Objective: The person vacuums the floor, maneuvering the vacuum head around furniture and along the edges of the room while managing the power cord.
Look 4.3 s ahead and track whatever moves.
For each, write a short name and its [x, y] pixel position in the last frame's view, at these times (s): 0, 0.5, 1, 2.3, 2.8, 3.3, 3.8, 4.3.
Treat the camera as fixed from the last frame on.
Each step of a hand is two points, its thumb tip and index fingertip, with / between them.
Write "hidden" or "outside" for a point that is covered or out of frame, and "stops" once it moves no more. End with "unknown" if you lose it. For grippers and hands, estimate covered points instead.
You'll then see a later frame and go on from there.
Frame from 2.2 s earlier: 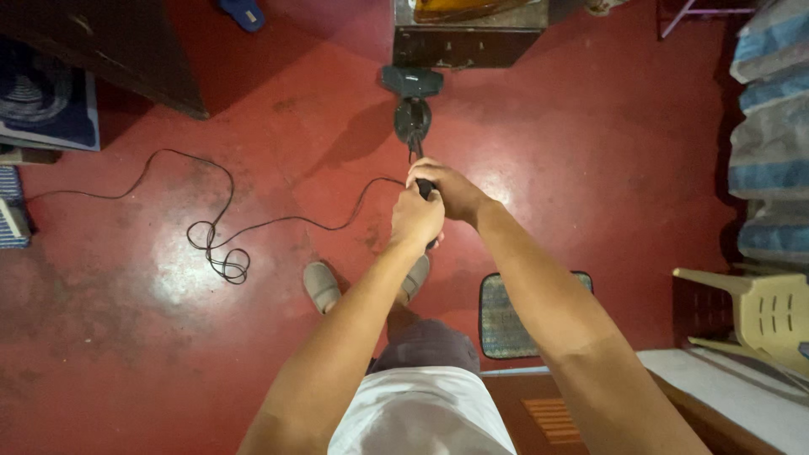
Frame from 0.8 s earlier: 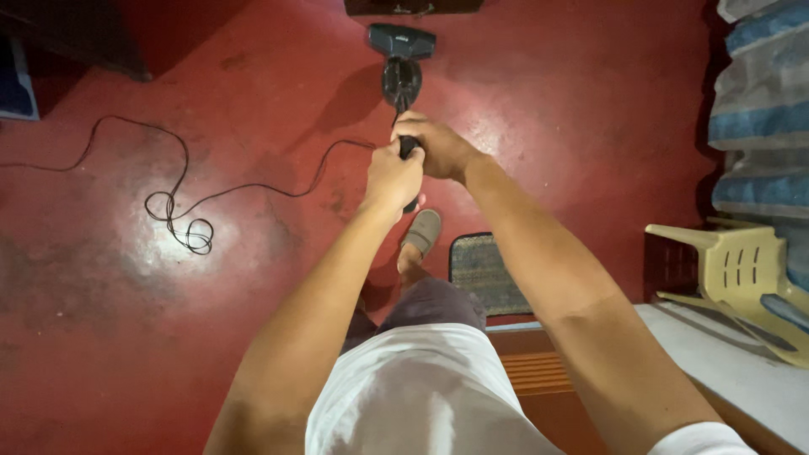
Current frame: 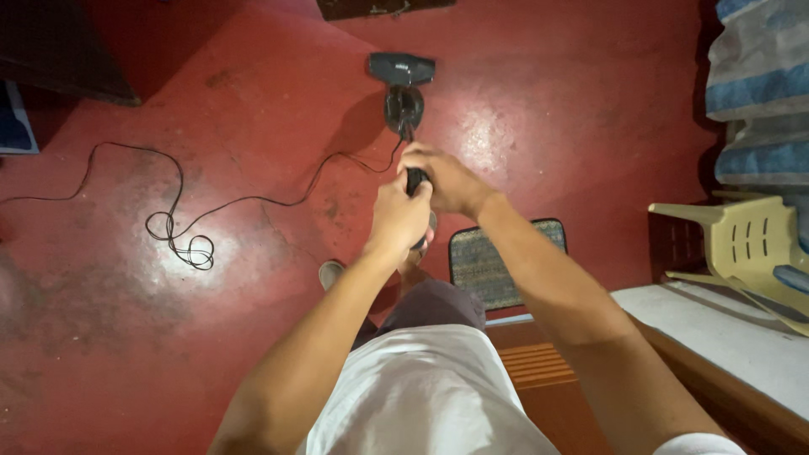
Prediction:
black stick vacuum cleaner: [403, 109] [413, 72] [439, 73] [480, 45] [483, 72] [462, 175] [436, 240] [408, 266]
left hand: [427, 184]/[428, 182] [437, 142]/[436, 147] [459, 149]/[457, 149] [515, 123]/[508, 122] [475, 170]/[475, 163] [396, 242]/[404, 227] [348, 289]/[364, 269] [315, 310]/[323, 301]
right hand: [411, 195]/[404, 176] [419, 154]/[412, 141] [438, 156]/[432, 142] [492, 137]/[483, 122] [450, 174]/[450, 153] [384, 229]/[394, 214] [342, 271]/[355, 259] [316, 289]/[326, 279]

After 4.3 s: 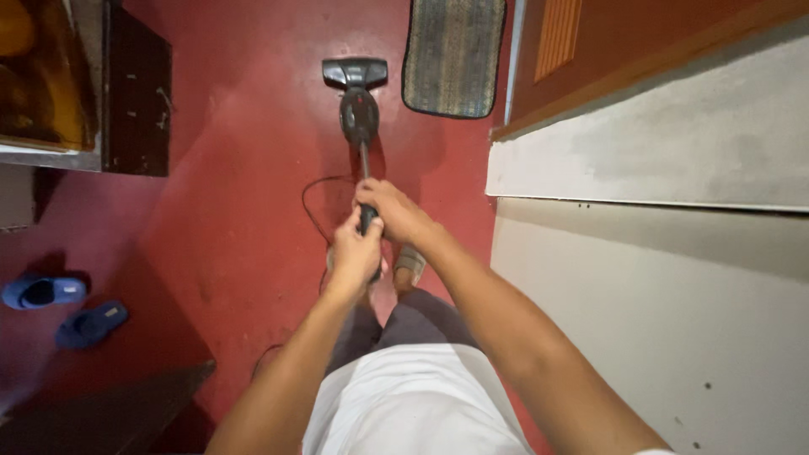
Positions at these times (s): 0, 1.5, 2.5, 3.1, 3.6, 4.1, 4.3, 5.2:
black stick vacuum cleaner: [359, 116] [377, 238] [384, 230] [315, 188] [303, 168] [396, 129] [411, 123] [376, 75]
left hand: [379, 221]/[378, 216] [367, 310]/[371, 303] [358, 306]/[363, 295] [246, 246]/[255, 231] [219, 188]/[231, 175] [321, 147]/[335, 126] [337, 137]/[346, 126] [289, 76]/[297, 75]
right hand: [368, 221]/[359, 208] [360, 300]/[355, 284] [352, 295]/[347, 282] [249, 246]/[249, 225] [255, 167]/[251, 167] [323, 143]/[332, 130] [338, 133]/[346, 121] [297, 81]/[309, 70]

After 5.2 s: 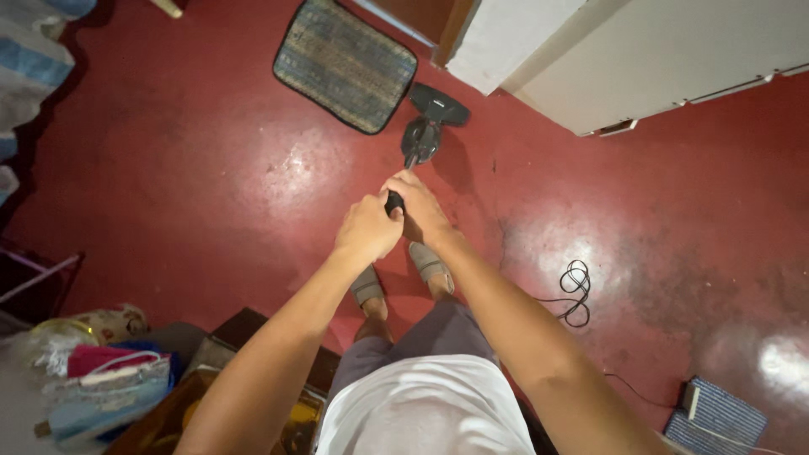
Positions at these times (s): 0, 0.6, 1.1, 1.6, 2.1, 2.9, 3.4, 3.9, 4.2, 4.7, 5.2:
black stick vacuum cleaner: [421, 140] [419, 132] [414, 119] [415, 135] [422, 207] [506, 161] [479, 217] [517, 209] [560, 179] [579, 173] [590, 166]
left hand: [397, 213]/[389, 207] [387, 197]/[378, 185] [379, 174]/[370, 165] [392, 207]/[385, 195] [393, 288]/[384, 283] [493, 232]/[477, 212] [461, 299]/[452, 273] [498, 284]/[485, 256] [548, 252]/[529, 231] [559, 246]/[536, 229] [582, 233]/[560, 229]
right hand: [389, 210]/[385, 195] [381, 194]/[376, 182] [375, 173]/[373, 162] [386, 196]/[381, 188] [380, 280]/[381, 264] [469, 224]/[469, 213] [444, 275]/[439, 266] [473, 266]/[473, 257] [514, 245]/[517, 236] [538, 243]/[538, 230] [546, 232]/[548, 218]

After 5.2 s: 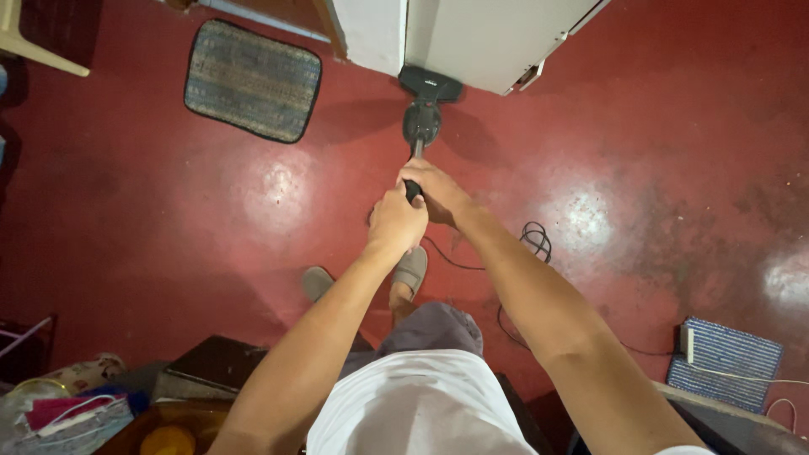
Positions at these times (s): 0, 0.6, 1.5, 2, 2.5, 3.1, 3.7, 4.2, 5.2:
black stick vacuum cleaner: [421, 124] [410, 190] [434, 239] [479, 168] [489, 189] [494, 180] [502, 231] [536, 175] [432, 215]
left hand: [419, 195]/[408, 195] [411, 275]/[395, 250] [428, 325]/[423, 313] [482, 247]/[462, 223] [498, 273]/[476, 253] [504, 265]/[484, 243] [500, 315]/[485, 285] [534, 255]/[517, 235] [379, 289]/[383, 258]
right hand: [407, 201]/[404, 187] [398, 268]/[394, 257] [411, 295]/[405, 286] [464, 240]/[460, 228] [477, 269]/[472, 256] [481, 258]/[479, 246] [477, 299]/[476, 288] [513, 247]/[509, 236] [379, 274]/[378, 263]

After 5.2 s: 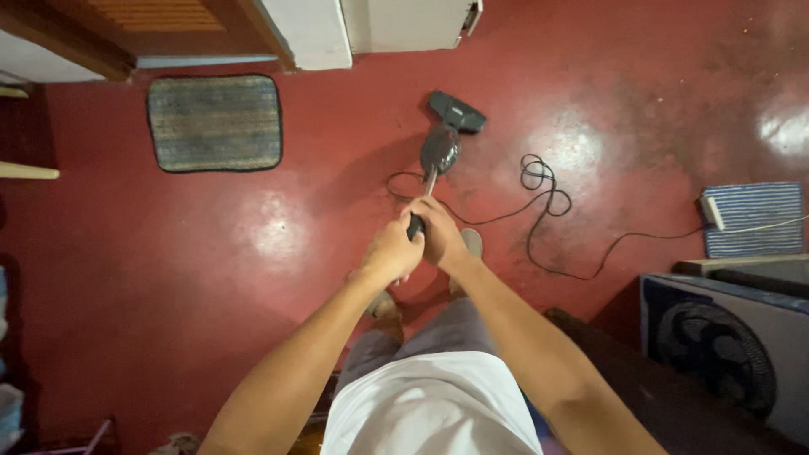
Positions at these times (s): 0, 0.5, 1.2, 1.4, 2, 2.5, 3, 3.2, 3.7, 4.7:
black stick vacuum cleaner: [439, 150] [437, 130] [476, 74] [472, 76] [439, 81] [427, 78] [425, 95] [415, 111] [424, 146] [419, 147]
black power cord: [545, 192] [545, 192] [545, 192] [545, 192] [545, 192] [529, 175] [519, 175] [519, 175] [510, 222] [493, 272]
left hand: [418, 236]/[408, 211] [416, 211]/[411, 203] [441, 158]/[436, 165] [438, 159]/[419, 163] [398, 151]/[389, 149] [386, 154]/[378, 154] [371, 195]/[367, 182] [365, 210]/[362, 210] [386, 245]/[387, 244] [367, 217]/[366, 215]
right hand: [410, 228]/[406, 217] [403, 207]/[399, 183] [449, 146]/[431, 152] [435, 146]/[421, 157] [419, 150]/[420, 144] [415, 150]/[414, 151] [408, 192]/[407, 198] [392, 211]/[392, 215] [379, 265]/[379, 260] [447, 312]/[451, 324]

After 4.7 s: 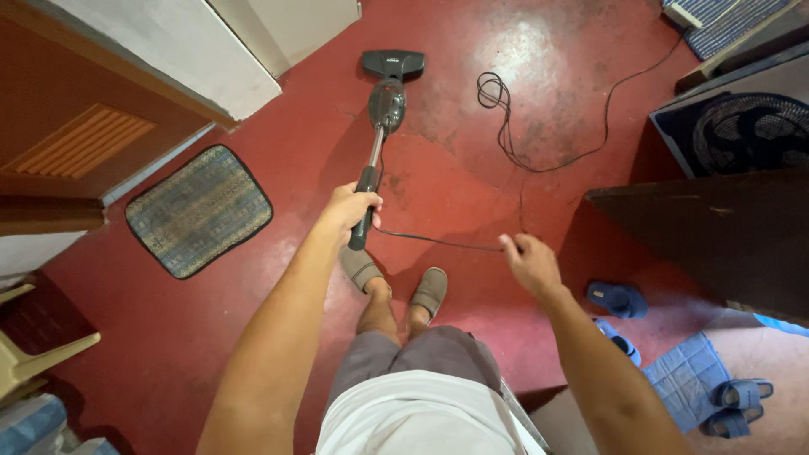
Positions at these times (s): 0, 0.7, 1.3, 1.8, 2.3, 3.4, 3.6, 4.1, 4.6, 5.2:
black stick vacuum cleaner: [387, 107] [390, 111] [385, 111] [396, 108] [392, 109] [386, 136] [365, 141] [338, 188] [296, 265] [210, 329]
black power cord: [518, 183] [455, 127] [480, 177] [460, 168] [488, 204] [476, 235] [472, 237] [435, 238] [409, 280] [343, 338]
left hand: [378, 198]/[376, 198] [397, 209]/[394, 205] [376, 210]/[367, 204] [405, 213]/[401, 198] [366, 206]/[367, 197] [388, 250]/[380, 238] [339, 247]/[332, 241] [318, 293]/[311, 285] [259, 368]/[257, 359] [141, 420]/[146, 405]
right hand: [499, 240]/[508, 250] [425, 225]/[423, 195] [489, 229]/[498, 218] [418, 226]/[422, 214] [523, 249]/[539, 253] [398, 267]/[415, 255] [400, 272]/[412, 265] [375, 266]/[380, 268] [313, 338]/[318, 316] [256, 390]/[261, 387]

